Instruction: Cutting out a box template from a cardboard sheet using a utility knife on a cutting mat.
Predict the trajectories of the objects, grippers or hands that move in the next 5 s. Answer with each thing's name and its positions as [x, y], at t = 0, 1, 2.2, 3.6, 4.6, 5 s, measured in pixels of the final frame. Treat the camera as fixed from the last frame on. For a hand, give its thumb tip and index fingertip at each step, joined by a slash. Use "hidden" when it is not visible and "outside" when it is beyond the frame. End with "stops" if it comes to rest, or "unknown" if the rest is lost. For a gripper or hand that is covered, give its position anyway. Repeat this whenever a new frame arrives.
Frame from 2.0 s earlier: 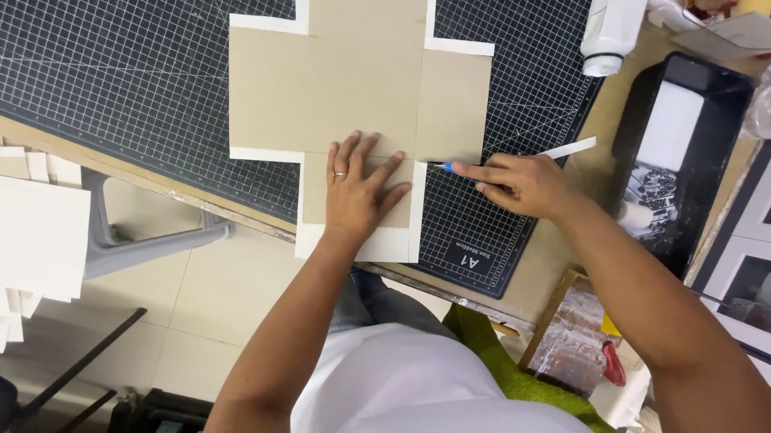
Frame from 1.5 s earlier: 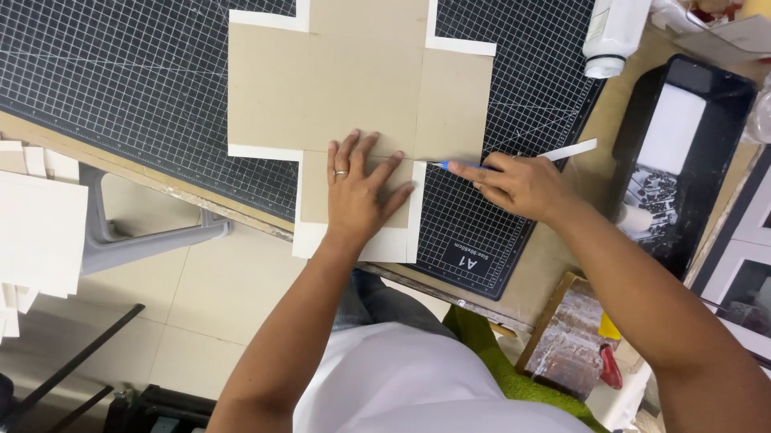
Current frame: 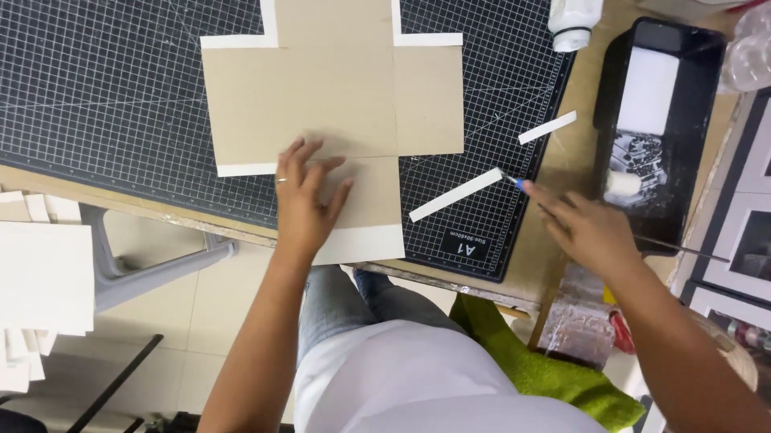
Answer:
cross-shaped cardboard box template: [337, 102] [341, 71] [361, 103] [363, 94] stops
blue utility knife: [520, 184] [412, 198] [443, 167] [410, 203] [407, 203] [406, 214]
narrow white paper strip: [455, 195] [564, 152] stops
left hand: [351, 181]/[341, 161] [263, 75]/[233, 28] [364, 236]/[376, 192] [390, 198]/[399, 173] stops
right hand: [539, 217]/[521, 185] [414, 202]/[441, 184] [438, 170]/[470, 149] [403, 222]/[417, 189] [401, 222]/[415, 187] [398, 241]/[413, 205]

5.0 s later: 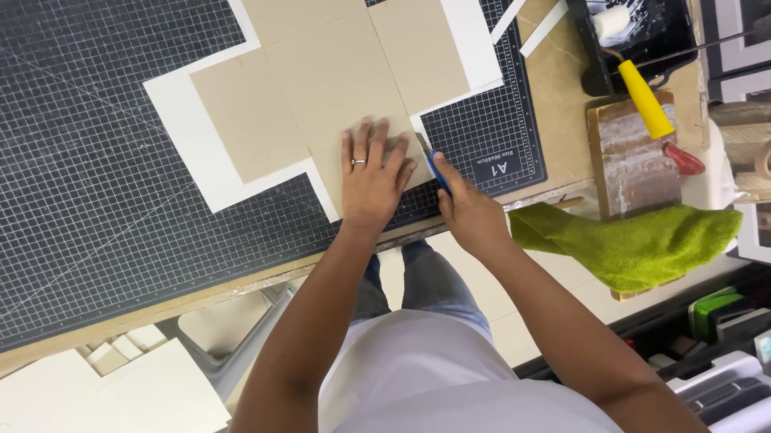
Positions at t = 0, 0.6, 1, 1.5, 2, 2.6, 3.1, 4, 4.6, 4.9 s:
blue utility knife: [435, 168] [450, 207] [468, 218] [489, 166] [541, 140] [480, 24] [466, 17] [473, 54] [489, 101] [494, 122]
thin L-shaped white paper offcut: hidden [417, 121] [417, 121] [478, 115] [499, 92] stops
left hand: [416, 164]/[406, 136] [417, 163]/[407, 137] [416, 164]/[406, 135] [415, 162]/[403, 136] [431, 109]/[429, 94] [439, 46]/[431, 24] stops
right hand: [441, 196]/[437, 156] [457, 233]/[452, 196] [468, 236]/[463, 195] [486, 192]/[492, 150] [536, 161]/[547, 119] [481, 47]/outside [469, 39]/outside [479, 80]/[474, 37] [495, 124]/[490, 82] [502, 145]/[497, 105]

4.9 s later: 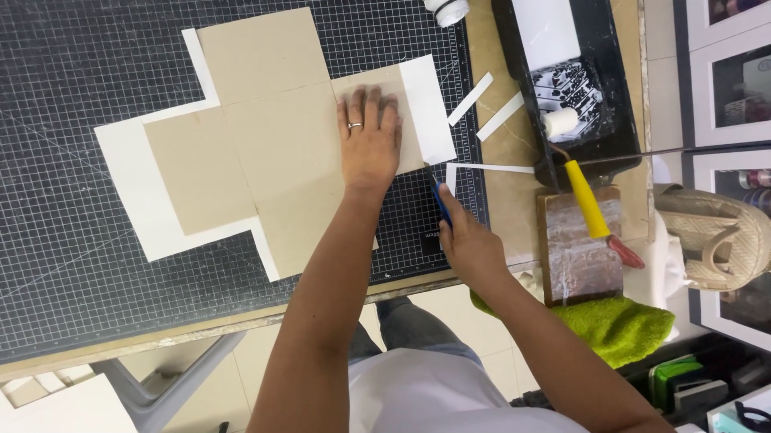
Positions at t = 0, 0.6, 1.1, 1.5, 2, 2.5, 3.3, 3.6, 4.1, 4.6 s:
blue utility knife: [440, 202] [459, 175] [458, 187] [381, 181] [349, 192] [324, 257] [313, 245] [309, 231] [321, 241] [336, 255]
wide rectangular white paper offcut: [428, 108] [439, 103] [462, 111] stops
left hand: [399, 120]/[392, 100] [389, 118]/[391, 109] [239, 230]/[240, 215] [298, 283]/[280, 259] [321, 259]/[321, 241] [284, 210]/[280, 189] [290, 215]/[281, 189] stops
right hand: [444, 225]/[444, 186] [459, 198]/[463, 158] [455, 199]/[472, 164] [378, 190]/[391, 156] [345, 210]/[349, 170] [327, 275]/[319, 238] [331, 271]/[314, 238] [335, 270]/[319, 235] [344, 277]/[328, 243] [359, 294]/[344, 258]

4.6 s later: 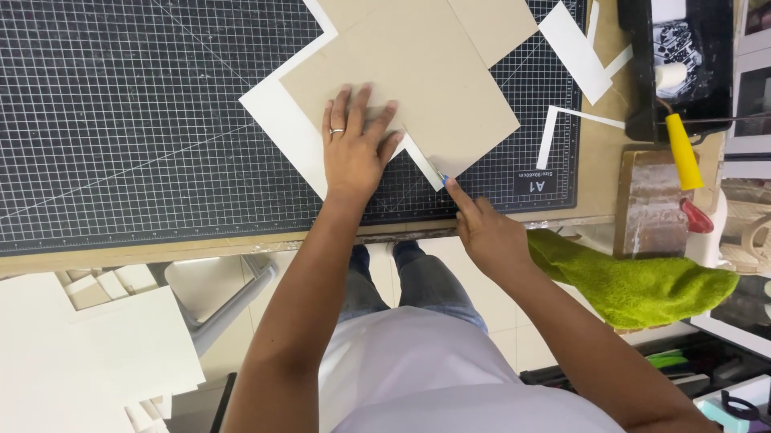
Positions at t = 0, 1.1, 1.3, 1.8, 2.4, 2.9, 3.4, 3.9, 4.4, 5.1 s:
cross-shaped cardboard box template: [414, 54] [420, 54] [421, 49] [409, 53] [399, 57] [402, 27] stops
blue utility knife: [443, 178] [464, 205] [476, 217] [518, 130] [489, 129] [490, 118] [489, 117] [483, 121] [491, 158] [499, 193]
left hand: [403, 132]/[395, 105] [402, 133]/[395, 104] [402, 131]/[395, 102] [341, 117]/[321, 84] [436, 184]/[438, 139] [461, 144]/[456, 100] stops
right hand: [462, 218]/[451, 181] [482, 244]/[471, 210] [483, 244]/[475, 209] [514, 134]/[542, 115] [484, 143]/[496, 105] [487, 135]/[495, 95] [485, 135]/[489, 94] [486, 142]/[485, 105] [493, 180]/[492, 144] [499, 213]/[500, 176]

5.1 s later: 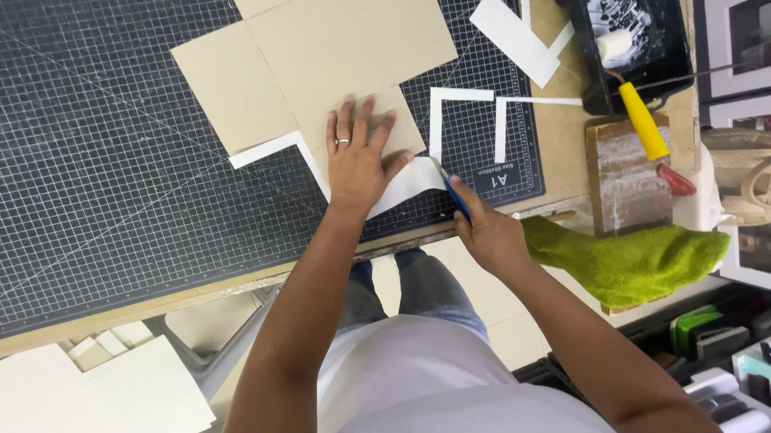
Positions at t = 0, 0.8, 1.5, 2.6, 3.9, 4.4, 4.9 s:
cross-shaped cardboard box template: [323, 54] [351, 57] [349, 56] [350, 62] stops
blue utility knife: [454, 195] [488, 196] [380, 179] [363, 159] [387, 192] [402, 208] [408, 219]
left hand: [413, 153]/[393, 112] [293, 168]/[291, 152] [336, 159]/[335, 150] [337, 146]/[330, 142] stops
right hand: [458, 216]/[452, 179] [486, 220]/[489, 180] [384, 199]/[375, 160] [383, 198]/[366, 158] [404, 230]/[393, 193] [421, 246]/[410, 208] [426, 253]/[414, 217]

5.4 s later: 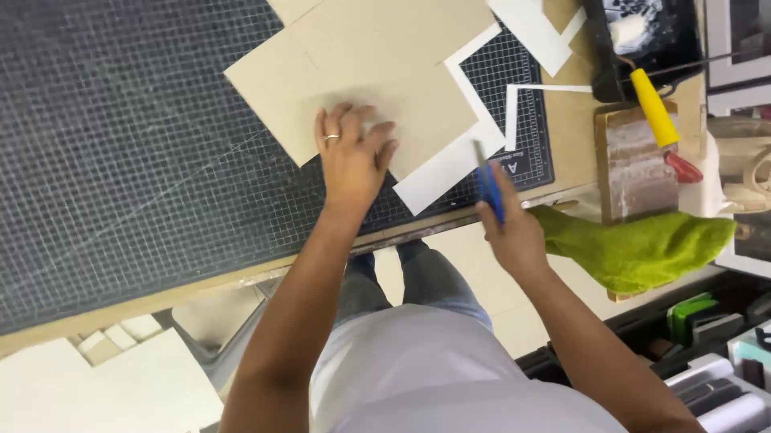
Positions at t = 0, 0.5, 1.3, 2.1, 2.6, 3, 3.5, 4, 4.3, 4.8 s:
cross-shaped cardboard box template: [367, 48] [369, 53] [326, 89] [321, 92] [321, 94] [321, 94] [321, 93] [319, 93] [320, 89] [323, 95]
blue utility knife: [489, 189] [509, 202] [481, 79] [457, 90] [455, 134] [475, 116] [470, 124] [457, 130] [457, 151] [494, 135]
small L-shaped white paper offcut: [377, 153] [380, 153] [374, 156] [341, 134] stops
large zigzag white paper offcut: hidden hidden [471, 39] [471, 39] [471, 39] [471, 39] [471, 39] [471, 39] [471, 39] [489, 27]
left hand: [393, 148]/[391, 133] [376, 115]/[371, 94] [366, 153]/[358, 124] [431, 104]/[430, 77] stops
right hand: [479, 211]/[491, 168] [502, 213]/[511, 173] [473, 91]/[491, 47] [457, 115]/[463, 69] [456, 160]/[460, 118] [470, 141]/[477, 96] [467, 148]/[476, 102] [458, 154]/[464, 110] [459, 182]/[461, 137] [489, 156]/[502, 114]

